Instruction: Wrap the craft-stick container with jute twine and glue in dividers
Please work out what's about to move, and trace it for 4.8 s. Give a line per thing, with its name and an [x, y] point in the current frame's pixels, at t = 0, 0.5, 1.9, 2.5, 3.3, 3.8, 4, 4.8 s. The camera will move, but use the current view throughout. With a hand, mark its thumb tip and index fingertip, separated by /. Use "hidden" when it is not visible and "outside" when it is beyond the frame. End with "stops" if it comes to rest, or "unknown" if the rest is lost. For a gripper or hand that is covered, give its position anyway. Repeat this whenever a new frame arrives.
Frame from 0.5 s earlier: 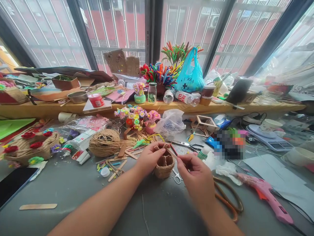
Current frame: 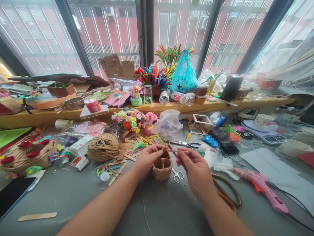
jute-wrapped craft-stick container: [162, 167] [165, 171] [165, 170] [163, 168] [152, 163] [160, 151] [158, 152] [156, 154]
short wooden craft stick: [172, 151] [170, 155] [172, 148] [175, 148] [176, 155] [176, 160] [175, 161] hidden
left hand: [166, 151]/[167, 149] [167, 157]/[169, 154] [163, 149]/[163, 151] [163, 149]/[160, 148] [143, 141]/[141, 136] [153, 151]/[155, 133] [152, 150]/[155, 136] [154, 153]/[154, 137]
right hand: [180, 151]/[177, 150] [177, 152]/[176, 149] [187, 148]/[186, 148] [187, 147]/[186, 149] [169, 159]/[161, 161] [165, 163]/[169, 148] [164, 165]/[168, 149] [174, 155]/[173, 159]

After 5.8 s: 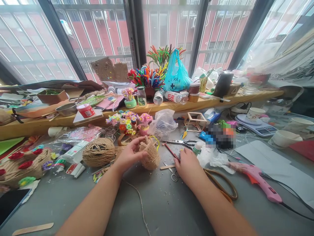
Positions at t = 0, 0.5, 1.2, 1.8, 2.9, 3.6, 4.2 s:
right hand: [176, 158]/[177, 156] [176, 159]/[178, 155] [177, 157]/[176, 155] [176, 155]/[172, 154] [162, 159]/[160, 161] [161, 160]/[161, 160] [160, 159]/[162, 152]

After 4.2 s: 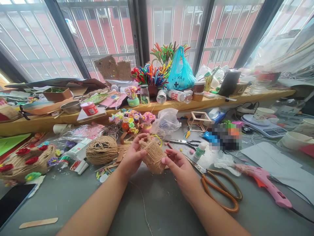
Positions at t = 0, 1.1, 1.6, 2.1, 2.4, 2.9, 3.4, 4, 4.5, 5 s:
jute-wrapped craft-stick container: [154, 156] [154, 156] [156, 152] [164, 147] [160, 149] [167, 143] [169, 143] [168, 144] [166, 147] [162, 150]
left hand: [147, 152]/[147, 136] [150, 155]/[149, 138] [149, 139]/[151, 137] [153, 150]/[157, 138] [155, 153]/[160, 144] [161, 159]/[163, 141] [163, 159]/[162, 142] [164, 157]/[160, 143] [162, 159]/[162, 144] [159, 156]/[163, 146]
right hand: [163, 158]/[165, 152] [162, 162]/[164, 162] [158, 170]/[164, 146] [172, 157]/[169, 144] [169, 160]/[161, 149] [174, 153]/[168, 149] [174, 154]/[169, 147] [175, 152]/[168, 147] [164, 162]/[165, 150] [173, 151]/[171, 151]

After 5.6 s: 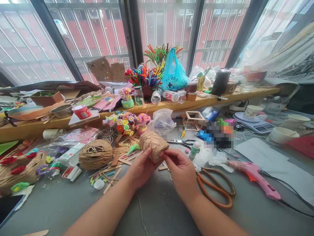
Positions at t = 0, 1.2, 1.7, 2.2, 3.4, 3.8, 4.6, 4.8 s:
jute-wrapped craft-stick container: [154, 146] [160, 158] [161, 162] [162, 164] [158, 152] [158, 152] [158, 151] [154, 149]
left hand: [151, 147]/[159, 143] [161, 171]/[155, 146] [163, 174]/[155, 146] [163, 175]/[156, 148] [154, 149]/[163, 152] [154, 150]/[163, 152] [153, 147]/[162, 151] [150, 144]/[160, 147]
right hand: [164, 155]/[163, 154] [169, 153]/[163, 154] [171, 151]/[163, 153] [174, 151]/[166, 148] [161, 157]/[164, 148] [161, 157]/[165, 148] [164, 157]/[161, 156] [162, 161]/[155, 151]

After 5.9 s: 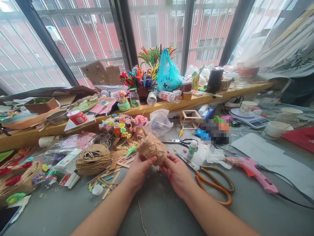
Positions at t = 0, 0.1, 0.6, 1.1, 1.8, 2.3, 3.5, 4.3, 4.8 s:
jute-wrapped craft-stick container: [153, 149] [152, 149] [147, 146] [149, 147] [146, 146] [151, 150] [160, 164] stops
short wooden craft stick: hidden hidden hidden hidden hidden [161, 169] [170, 146] [169, 155] [170, 152]
left hand: [158, 157]/[153, 146] [159, 159]/[154, 148] [151, 152]/[146, 144] [154, 154]/[147, 143] [152, 156]/[144, 144] [155, 159]/[148, 145] [164, 184]/[155, 147] [153, 160]/[157, 155] [166, 177]/[162, 159]
right hand: [161, 155]/[161, 156] [161, 157]/[162, 156] [162, 156]/[161, 154] [160, 157]/[159, 155] [165, 157]/[165, 155] [165, 155]/[164, 151] [179, 147]/[178, 146] [178, 151]/[174, 143] [179, 150]/[175, 144]

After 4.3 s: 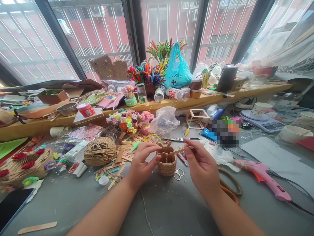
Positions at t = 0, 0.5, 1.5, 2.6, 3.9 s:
jute-wrapped craft-stick container: [167, 162] [167, 162] [165, 166] [165, 167] [165, 170]
short wooden craft stick: [177, 151] [178, 149] [170, 155] [168, 157] [173, 158]
left hand: [160, 156]/[163, 151] [171, 173]/[168, 155] [172, 175]/[167, 157] [169, 170]/[167, 160] [158, 164]/[158, 170]
right hand: [186, 148]/[182, 140] [187, 147]/[183, 142] [173, 158]/[169, 156] [172, 157]/[172, 160] [169, 163]/[165, 148]

